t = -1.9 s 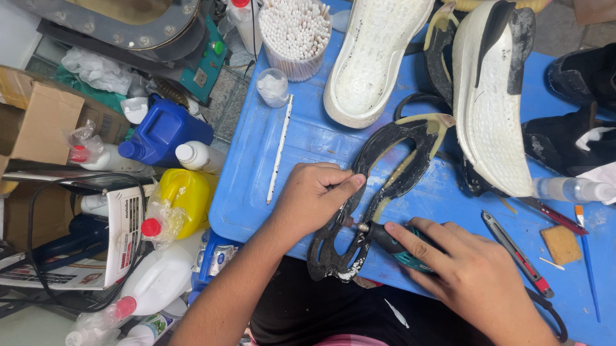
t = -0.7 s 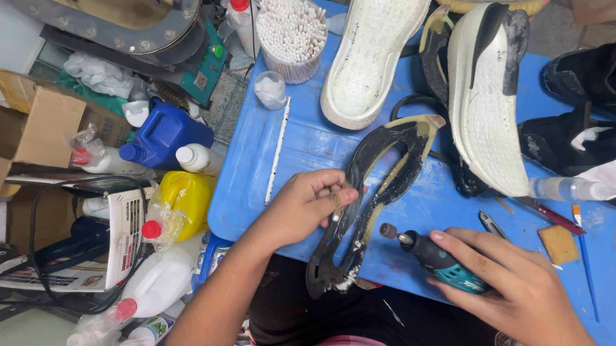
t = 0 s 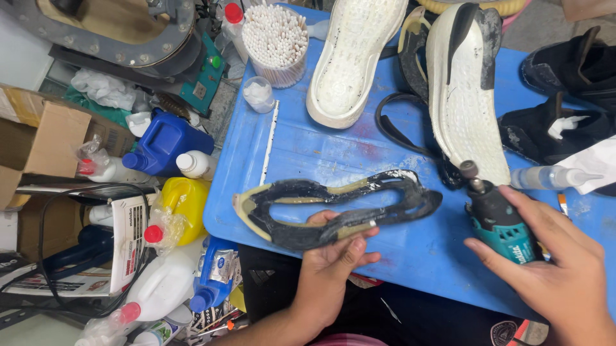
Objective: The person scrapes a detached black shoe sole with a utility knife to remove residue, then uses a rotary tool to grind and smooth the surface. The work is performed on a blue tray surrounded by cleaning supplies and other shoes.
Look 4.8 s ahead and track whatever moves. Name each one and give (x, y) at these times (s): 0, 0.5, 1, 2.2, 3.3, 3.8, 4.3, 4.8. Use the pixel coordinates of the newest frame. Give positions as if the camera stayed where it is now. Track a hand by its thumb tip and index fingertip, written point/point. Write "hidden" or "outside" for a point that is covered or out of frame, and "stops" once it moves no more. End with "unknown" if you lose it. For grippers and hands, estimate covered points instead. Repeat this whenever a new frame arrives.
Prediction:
black cut-out shoe sole: (337, 210) (341, 196) (364, 192) (365, 203) stops
teal and black rotary tool: (504, 235) (484, 230) (467, 237) (438, 243) (425, 250) (420, 254) (421, 250) (418, 255)
left hand: (360, 243)/(347, 217) (368, 254)/(374, 222) (370, 201)/(365, 188) (361, 201)/(379, 188) (357, 191)/(376, 171) stops
right hand: (473, 242)/(506, 185) (458, 244)/(479, 184) (447, 256)/(453, 195) (431, 258)/(426, 204) (417, 265)/(411, 212) (413, 268)/(410, 217) (413, 267)/(411, 215) (413, 272)/(408, 219)

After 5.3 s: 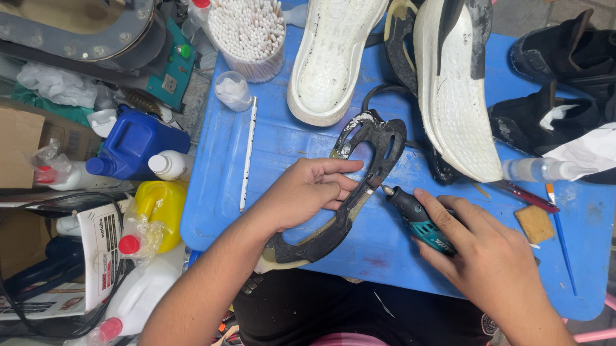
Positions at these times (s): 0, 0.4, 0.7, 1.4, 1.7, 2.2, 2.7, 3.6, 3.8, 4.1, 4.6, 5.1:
teal and black rotary tool: (430, 231) (415, 244) (412, 253) (413, 250) (413, 253) (413, 256) (415, 257) (414, 248) (412, 253) (413, 256) (428, 233) (431, 236)
left hand: (343, 189)/(361, 164) (343, 185)/(359, 163) (343, 185)/(360, 163) (351, 192)/(366, 174) stops
right hand: (421, 243)/(418, 191) (411, 260)/(401, 206) (406, 270)/(389, 214) (404, 270)/(391, 212) (411, 274)/(390, 219) (412, 273)/(389, 224) (415, 273)/(389, 223) (407, 267)/(393, 210) (408, 272)/(388, 216) (409, 274)/(387, 221) (414, 248)/(416, 190) (416, 253)/(418, 195)

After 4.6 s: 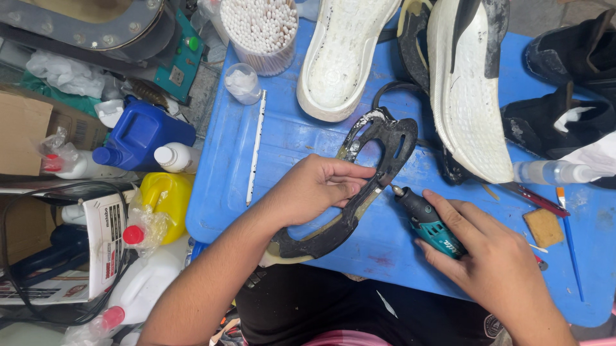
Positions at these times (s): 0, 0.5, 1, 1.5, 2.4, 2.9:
black cut-out shoe sole: (359, 195) (359, 196) (342, 182) (350, 190) (347, 183) (347, 183)
teal and black rotary tool: (437, 233) (440, 237) (471, 244) (454, 253) (448, 217) (472, 224)
left hand: (360, 187)/(373, 174) (361, 190)/(373, 173) (280, 215)/(261, 195) (312, 244)/(308, 218) (421, 317)/(400, 255) (450, 321)/(429, 252)
right hand: (422, 248)/(427, 189) (424, 253)/(428, 195) (446, 266)/(459, 200) (432, 277)/(440, 211) (440, 227)/(447, 168) (474, 229)/(478, 170)

